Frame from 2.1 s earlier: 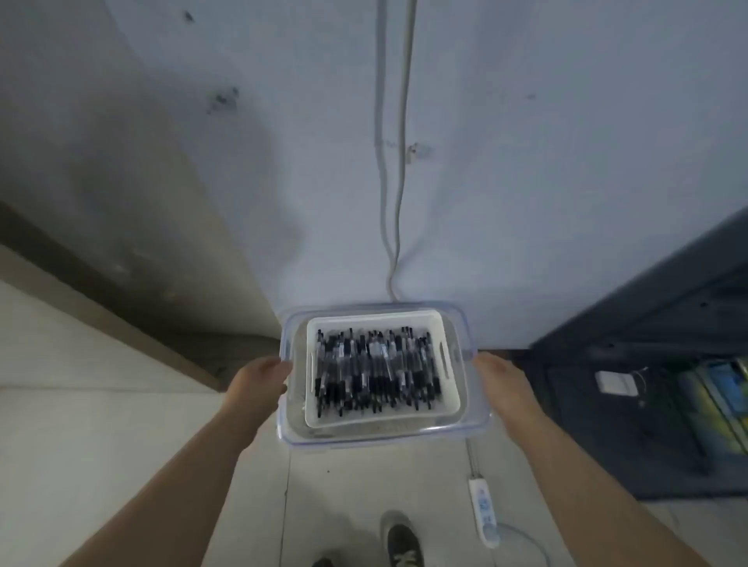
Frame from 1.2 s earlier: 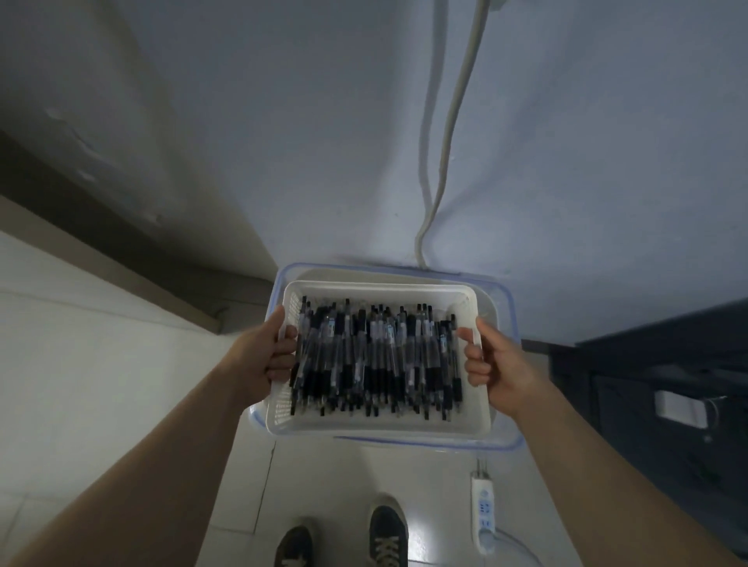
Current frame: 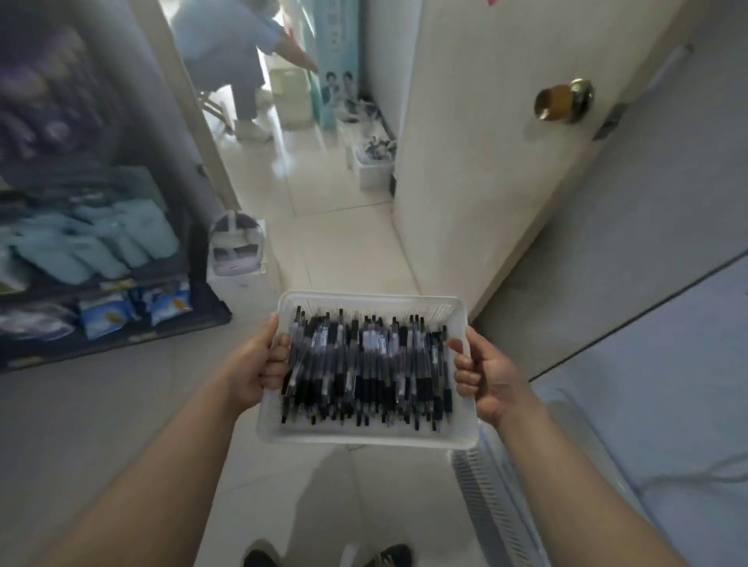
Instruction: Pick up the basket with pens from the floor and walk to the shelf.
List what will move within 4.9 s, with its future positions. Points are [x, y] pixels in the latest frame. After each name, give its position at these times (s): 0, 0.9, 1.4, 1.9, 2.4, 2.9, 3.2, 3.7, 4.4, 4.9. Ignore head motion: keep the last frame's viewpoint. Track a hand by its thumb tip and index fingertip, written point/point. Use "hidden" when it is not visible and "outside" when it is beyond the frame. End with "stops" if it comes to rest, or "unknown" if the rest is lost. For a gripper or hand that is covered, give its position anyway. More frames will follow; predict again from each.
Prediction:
white plastic basket of pens: [368, 369] outside outside hidden hidden hidden hidden hidden hidden hidden
left hand: [278, 313]/[282, 341] outside unknown
right hand: [462, 330]/[449, 344] outside outside unknown

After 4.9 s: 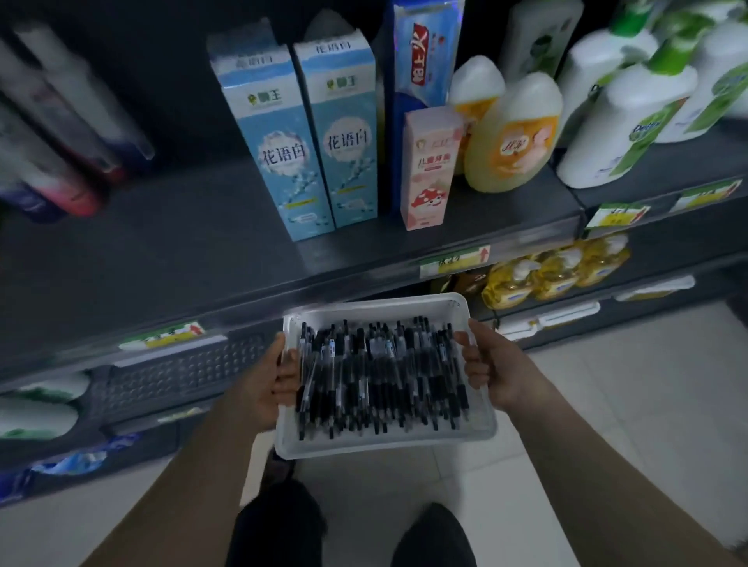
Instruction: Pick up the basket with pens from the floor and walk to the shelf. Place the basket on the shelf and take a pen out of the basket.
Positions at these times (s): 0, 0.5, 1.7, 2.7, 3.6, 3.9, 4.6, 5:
white plastic basket of pens: [382, 375] [353, 340] [349, 313] [349, 329] [345, 335] [348, 331] [348, 334] [335, 341]
bunch of black gel pens: hidden hidden hidden hidden hidden [324, 308] [320, 299] [295, 295]
left hand: [283, 332]/[291, 359] [285, 306]/[288, 320] [287, 282]/[290, 301] [309, 275]/[311, 292] [335, 321]/[322, 287] [341, 318]/[326, 296] [334, 308]/[330, 308] [312, 293]/[313, 286]
right hand: [467, 322]/[456, 338] [419, 305]/[409, 318] [397, 278]/[388, 292] [405, 320]/[390, 329] [380, 343]/[401, 325] [389, 333]/[412, 314] [390, 331]/[410, 315] [370, 327]/[387, 307]

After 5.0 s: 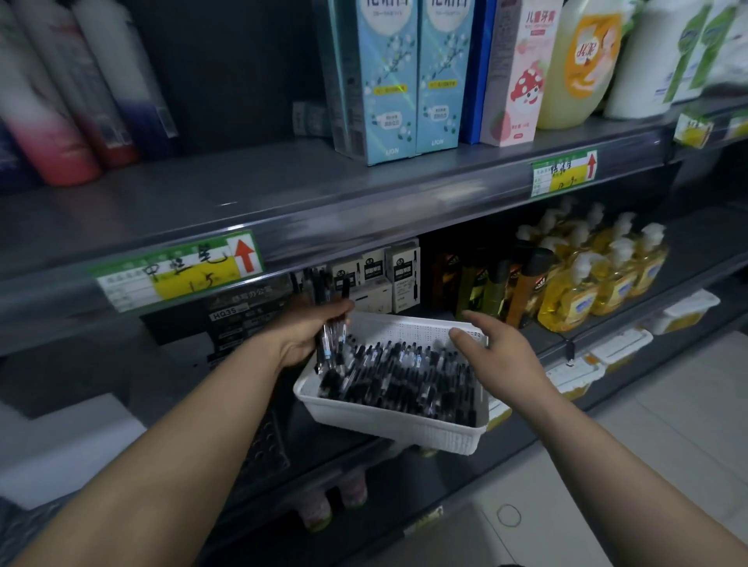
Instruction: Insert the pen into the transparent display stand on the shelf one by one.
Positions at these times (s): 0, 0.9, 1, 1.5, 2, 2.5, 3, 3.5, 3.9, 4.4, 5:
white plastic basket of pens: [395, 383] [423, 369] stops
bunch of black gel pens: [330, 320] [205, 436] [206, 432] [216, 437] [245, 474] [228, 458] [225, 437] [252, 476] [261, 501] [236, 446] [242, 454]
black gel pen: hidden hidden hidden hidden [259, 453] [288, 370] [237, 426] hidden hidden hidden hidden
black gel pen: hidden hidden hidden hidden hidden hidden hidden [265, 458] [298, 408] [265, 404] hidden
left hand: [356, 306]/[351, 309] [217, 407]/[228, 412] [224, 399]/[232, 407] [232, 412]/[242, 404] [269, 452]/[283, 442] [247, 433]/[264, 426] [237, 406]/[249, 397] [278, 458]/[290, 450] [287, 487]/[302, 480] [253, 413]/[268, 405] [265, 421]/[275, 414]
right hand: [454, 325]/[463, 304] [213, 528]/[226, 532] [215, 527]/[223, 524] [254, 503]/[258, 487] [254, 412]/[248, 420] [319, 355]/[312, 353] [262, 463]/[248, 466] [270, 409]/[272, 419] [312, 364]/[305, 372] [283, 412]/[288, 408] [287, 419]/[274, 422]

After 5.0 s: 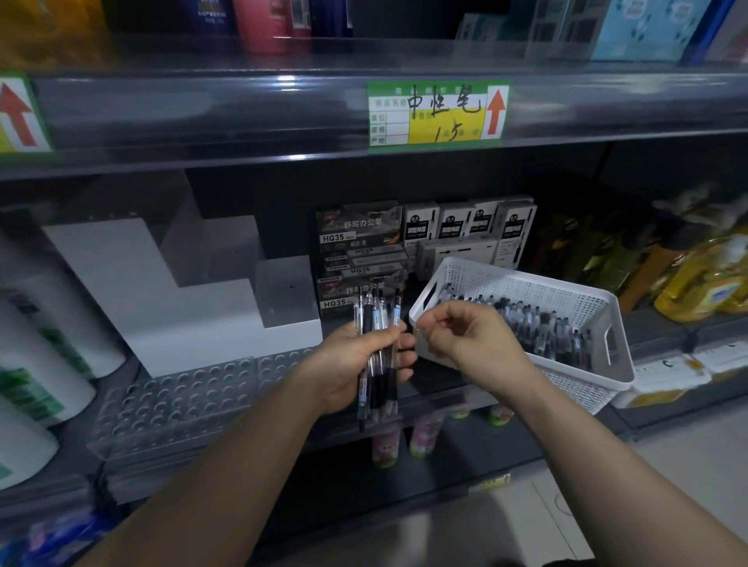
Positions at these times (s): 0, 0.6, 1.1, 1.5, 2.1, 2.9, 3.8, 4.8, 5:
bunch of black gel pens: [378, 355] [396, 387] [372, 363] [365, 340] [377, 337] [384, 352] [90, 405] [53, 433] [54, 434]
black gel pen: hidden [403, 370] [451, 284] [386, 326] hidden hidden hidden hidden hidden
black gel pen: hidden hidden hidden hidden hidden [414, 357] [189, 334] [92, 378] [93, 377]
left hand: [406, 328]/[411, 326] [436, 366]/[433, 365] [396, 328]/[398, 341] [378, 304]/[389, 306] [389, 311]/[408, 303] [408, 337]/[409, 326] [114, 379]/[119, 369] [74, 409]/[79, 404] [74, 408]/[82, 403]
right hand: [427, 331]/[418, 329] [407, 326]/[410, 341] [484, 288]/[485, 286] [409, 357]/[411, 352] [402, 376]/[403, 373] [411, 339]/[415, 343] [206, 315]/[210, 307] [91, 353]/[99, 343] [95, 353]/[104, 346]

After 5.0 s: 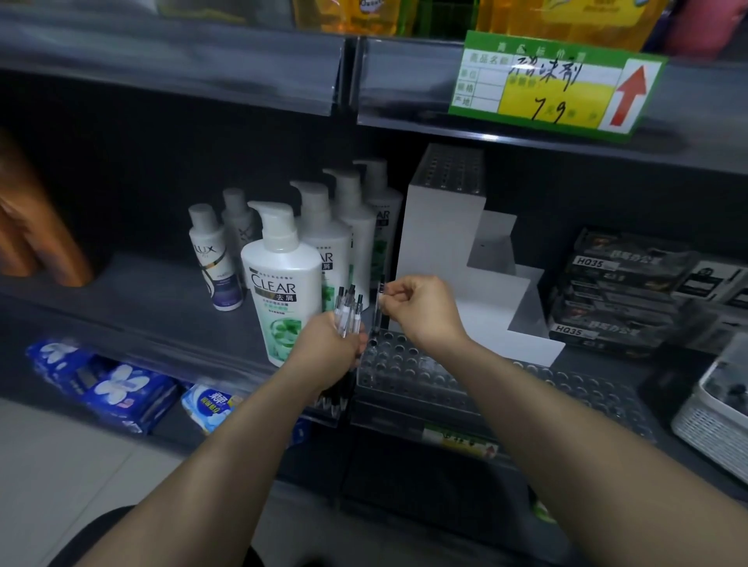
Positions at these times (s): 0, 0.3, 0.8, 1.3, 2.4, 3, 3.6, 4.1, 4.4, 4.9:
bunch of black gel pens: [342, 348] [339, 350] [363, 364] [341, 355] [340, 352] [358, 357] [345, 348] [347, 347] [367, 351] [366, 350]
black gel pen: hidden hidden [380, 364] [429, 298] [391, 313] stops
black gel pen: hidden hidden hidden hidden hidden [391, 344] [412, 307] [406, 316] stops
black gel pen: hidden hidden hidden hidden hidden hidden hidden hidden [384, 351] [421, 332]
left hand: [358, 335]/[366, 333] [355, 337]/[362, 332] [392, 351]/[388, 341] [366, 334]/[352, 323] [358, 326]/[358, 324] [387, 332]/[391, 333] [364, 328]/[375, 320] [370, 323]/[380, 322] [386, 332]/[396, 331] [394, 333]/[405, 327]
right hand: [381, 296]/[384, 292] [382, 299]/[385, 294] [390, 312]/[387, 313] [447, 265]/[447, 270] [398, 292]/[398, 286] [405, 307]/[407, 314] [418, 282]/[417, 288] [413, 299]/[415, 298] [413, 302]/[412, 299] [431, 308]/[430, 309]

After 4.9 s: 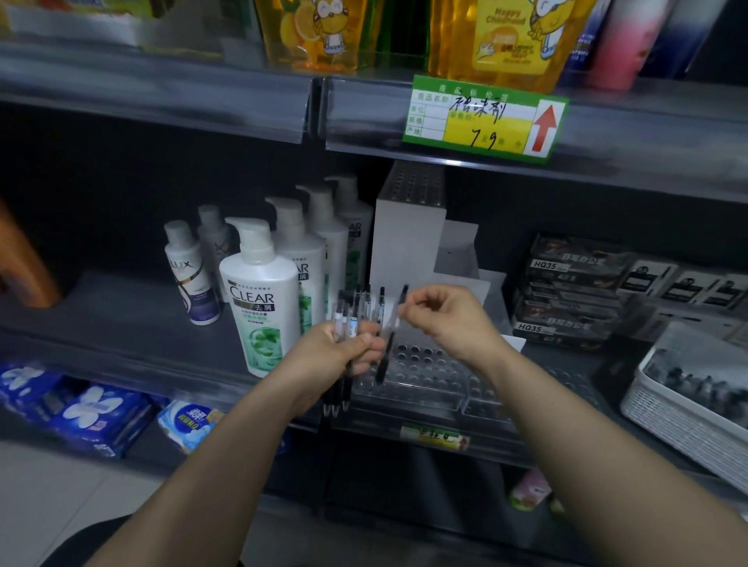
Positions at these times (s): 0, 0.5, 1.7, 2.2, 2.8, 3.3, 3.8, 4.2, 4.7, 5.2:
bunch of black gel pens: [342, 354] [326, 354] [349, 354] [332, 346] [338, 353] [353, 353] [357, 348] [351, 351] [367, 350] hidden
black gel pen: [393, 334] [403, 306] [392, 321] stops
black gel pen: hidden hidden [358, 354] [427, 308] [408, 324] stops
black gel pen: hidden hidden hidden hidden hidden [357, 354] [413, 323] [431, 315] [421, 326] hidden
black gel pen: hidden hidden hidden hidden hidden [347, 354] [357, 348] [351, 351] [367, 350] [400, 358]
left hand: [368, 337]/[378, 332] [342, 331]/[338, 331] [370, 335]/[379, 330] [352, 320]/[367, 317] [360, 323]/[370, 331] [375, 325]/[384, 325] [381, 321]/[397, 321] [357, 307]/[369, 324] [379, 331]/[384, 330] [412, 344]/[411, 339]
right hand: [401, 312]/[400, 313] [410, 286]/[412, 289] [399, 305]/[399, 304] [439, 279]/[437, 281] [410, 305]/[418, 314] [416, 307]/[420, 301] [423, 298]/[425, 302] [436, 292]/[438, 294] [423, 310]/[432, 318] [406, 319]/[409, 322]

